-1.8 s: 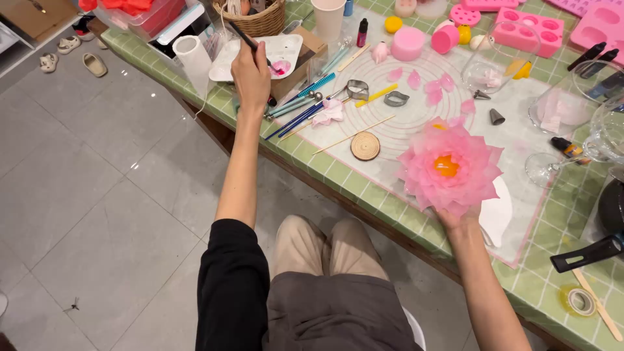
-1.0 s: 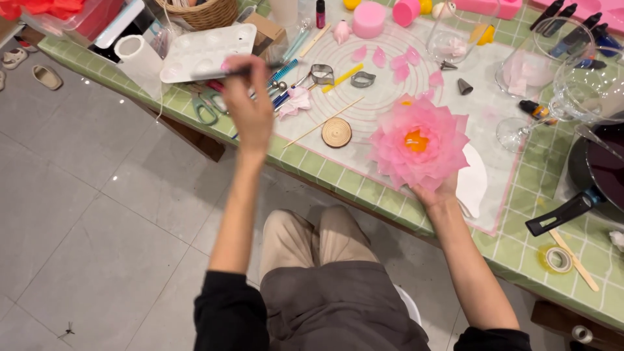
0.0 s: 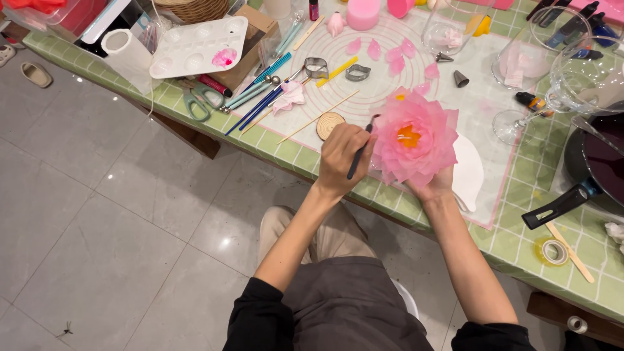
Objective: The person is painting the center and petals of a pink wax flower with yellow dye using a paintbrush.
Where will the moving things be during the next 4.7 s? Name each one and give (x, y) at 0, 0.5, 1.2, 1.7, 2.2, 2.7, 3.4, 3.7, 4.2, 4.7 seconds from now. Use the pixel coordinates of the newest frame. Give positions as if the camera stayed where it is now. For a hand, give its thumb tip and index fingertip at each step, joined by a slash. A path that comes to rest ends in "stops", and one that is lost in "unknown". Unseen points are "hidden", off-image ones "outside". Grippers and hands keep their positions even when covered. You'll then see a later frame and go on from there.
black paintbrush: (362, 146) (361, 145) (361, 141) (347, 147) (345, 147) (368, 151) (350, 142) (349, 146) (355, 144) (344, 144)
left hand: (377, 137)/(369, 135) (372, 132)/(367, 134) (372, 134)/(366, 137) (361, 136)/(355, 140) (358, 127)/(352, 140) (376, 135)/(365, 146) (361, 124)/(351, 137) (360, 123)/(351, 140) (368, 127)/(360, 138) (360, 129)/(350, 143)

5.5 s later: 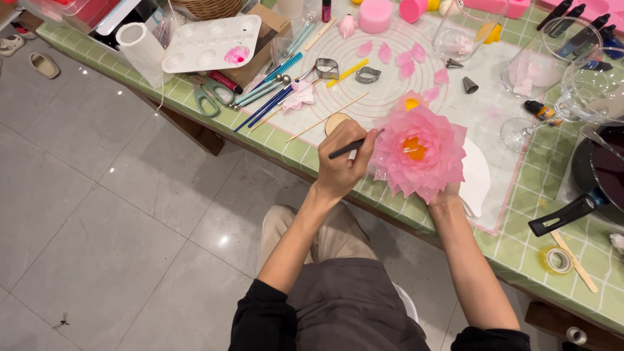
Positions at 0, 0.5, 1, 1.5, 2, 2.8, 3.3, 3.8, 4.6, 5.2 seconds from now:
black paintbrush: (355, 144) (361, 146) (358, 139) (353, 155) (350, 162) (358, 157) (344, 158) (367, 165) (353, 144) (184, 42)
left hand: (374, 132)/(364, 143) (377, 138)/(366, 146) (374, 133)/(367, 141) (369, 137)/(360, 147) (368, 148)/(360, 155) (375, 143)/(368, 153) (362, 138)/(355, 145) (380, 144)/(370, 150) (368, 132)/(360, 141) (188, 33)/(192, 40)
right hand: (449, 137)/(422, 119) (444, 138)/(422, 120) (446, 141)/(421, 121) (448, 138)/(422, 121) (448, 136)/(420, 121) (423, 151)/(415, 127) (449, 134)/(422, 120) (445, 140)/(426, 124) (447, 138)/(426, 121) (445, 132)/(419, 118)

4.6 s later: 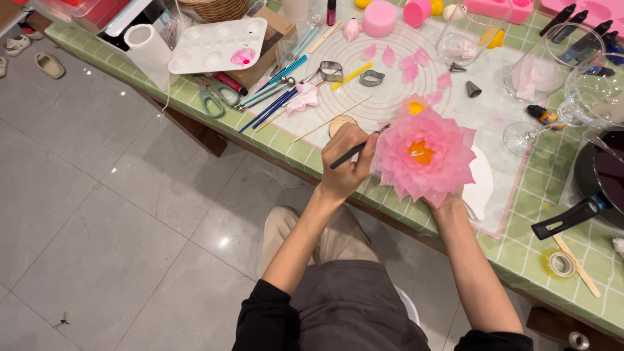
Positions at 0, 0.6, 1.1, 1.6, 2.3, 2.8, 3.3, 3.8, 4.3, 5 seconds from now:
black paintbrush: (359, 147) (194, 45) (201, 52) (338, 122) (374, 146) (362, 139) (361, 129) (379, 161) (364, 142) (350, 121)
left hand: (374, 135)/(367, 143) (199, 36)/(202, 43) (205, 44)/(208, 50) (355, 117)/(352, 118) (391, 138)/(382, 135) (387, 129)/(376, 133) (378, 126)/(372, 129) (397, 152)/(383, 149) (382, 137)/(372, 138) (368, 121)/(362, 125)

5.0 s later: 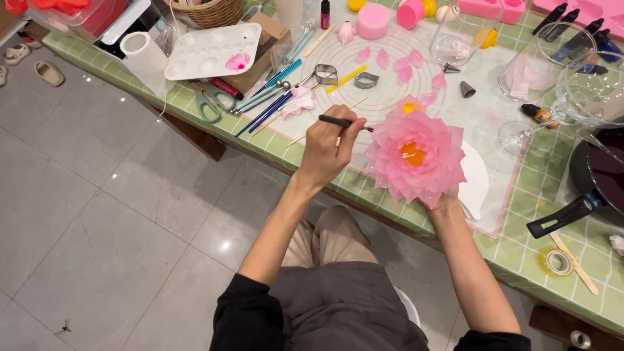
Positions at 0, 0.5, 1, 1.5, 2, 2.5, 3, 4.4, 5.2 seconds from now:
black paintbrush: (345, 123) (342, 126) (253, 109) (197, 56) (213, 57) (318, 148) (346, 152) (339, 144) (356, 154)
large pink wax flower: (415, 156) (417, 158) (419, 153) (415, 154) (417, 154) (428, 147) (423, 149) (421, 155) (418, 160)
left hand: (364, 122)/(358, 127) (356, 122)/(352, 127) (272, 99)/(276, 100) (199, 49)/(203, 56) (219, 52)/(218, 55) (331, 140)/(331, 143) (359, 139)/(354, 142) (357, 132)/(353, 139) (375, 143)/(367, 148)
right hand: (447, 139)/(422, 122) (445, 141)/(421, 124) (445, 140)/(423, 123) (445, 143)/(419, 127) (448, 141)/(422, 124) (457, 132)/(427, 114) (454, 138)/(425, 121) (447, 139)/(419, 123) (447, 141)/(419, 123)

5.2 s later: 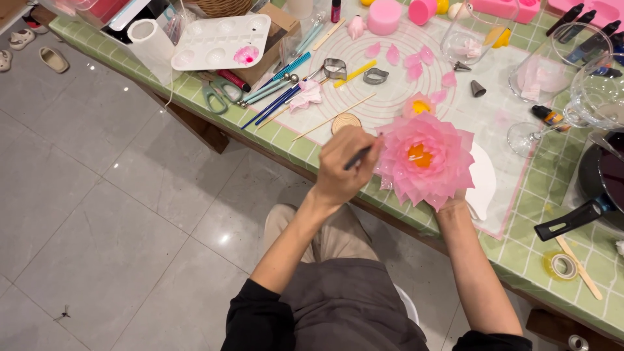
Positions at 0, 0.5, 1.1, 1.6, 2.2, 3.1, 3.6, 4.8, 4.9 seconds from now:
black paintbrush: (363, 152) (359, 145) (326, 132) (358, 149) (353, 132) (309, 157) (320, 179) (384, 216) (382, 224)
large pink wax flower: (424, 159) (421, 158) (422, 155) (421, 156) (419, 157) (456, 185) (455, 208) (478, 224) (482, 226)
left hand: (382, 141)/(374, 146) (375, 133)/(367, 140) (345, 131)/(343, 129) (376, 147)/(368, 144) (371, 127)/(362, 129) (324, 151)/(327, 152) (328, 173)/(334, 177) (404, 220)/(406, 215) (401, 231)/(403, 227)
right hand: (454, 140)/(426, 122) (455, 142)/(428, 123) (455, 138)/(429, 121) (451, 140)/(428, 123) (448, 143)/(425, 125) (475, 190)/(452, 165) (469, 189)/(438, 169) (492, 199)/(474, 196) (496, 201)/(479, 195)

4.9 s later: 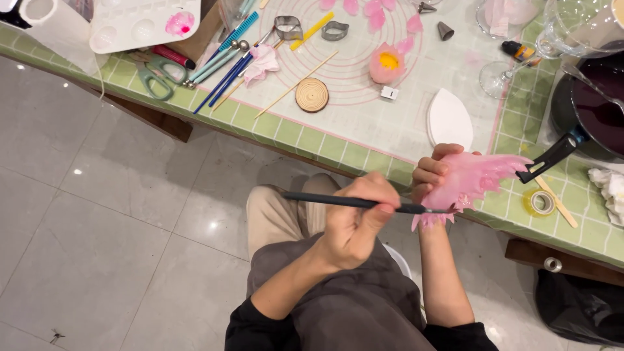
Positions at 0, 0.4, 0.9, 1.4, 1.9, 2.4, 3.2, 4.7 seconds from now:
black paintbrush: (369, 204) (363, 189) (372, 163) (345, 145) (309, 138) (337, 173) (357, 176) (363, 196)
large pink wax flower: (468, 183) (467, 183) (464, 177) (442, 164) (435, 158) (428, 156) (425, 154) (432, 149)
left hand: (390, 209)/(392, 204) (387, 188)/(389, 186) (385, 161)/(388, 164) (364, 140)/(367, 144) (308, 131)/(316, 136) (356, 158)/(350, 160) (376, 160)/(364, 160) (381, 178)/(371, 177)
right hand: (479, 156)/(462, 153) (479, 155)/(462, 156) (469, 151)/(449, 138) (458, 142)/(427, 125) (463, 141)/(422, 121) (459, 142)/(433, 123) (454, 138)/(432, 124) (453, 137)/(436, 124)

